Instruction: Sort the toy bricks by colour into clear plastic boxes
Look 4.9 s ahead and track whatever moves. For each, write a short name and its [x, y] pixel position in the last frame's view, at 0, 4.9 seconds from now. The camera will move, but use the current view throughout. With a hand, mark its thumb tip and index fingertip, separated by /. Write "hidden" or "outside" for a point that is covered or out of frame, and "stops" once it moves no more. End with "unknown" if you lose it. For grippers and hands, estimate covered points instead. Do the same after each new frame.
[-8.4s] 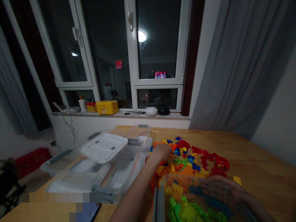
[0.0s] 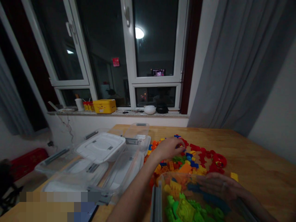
left hand: [185, 149]/[185, 150] [179, 159]/[179, 156]

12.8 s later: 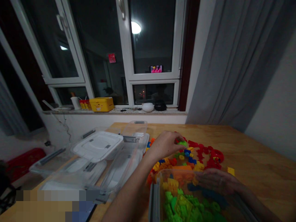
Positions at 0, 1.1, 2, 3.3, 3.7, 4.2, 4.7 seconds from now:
small green toy brick: hidden [177, 155] hidden hidden hidden [175, 153] [176, 142]
left hand: [186, 147]/[185, 142] outside/[211, 208] [193, 147]/[188, 149] [183, 165]/[185, 163] [177, 164]/[181, 163] [178, 157]/[177, 153] [177, 144]/[178, 142]

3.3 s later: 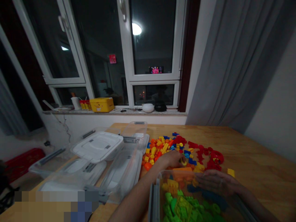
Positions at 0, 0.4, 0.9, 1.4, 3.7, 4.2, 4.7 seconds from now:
small green toy brick: hidden hidden [175, 154] [175, 142] hidden hidden hidden
left hand: [183, 167]/[185, 164] [177, 165]/[181, 164] [178, 158]/[177, 154] [177, 145]/[178, 143] outside [182, 146]/[185, 143] [181, 163]/[185, 160]

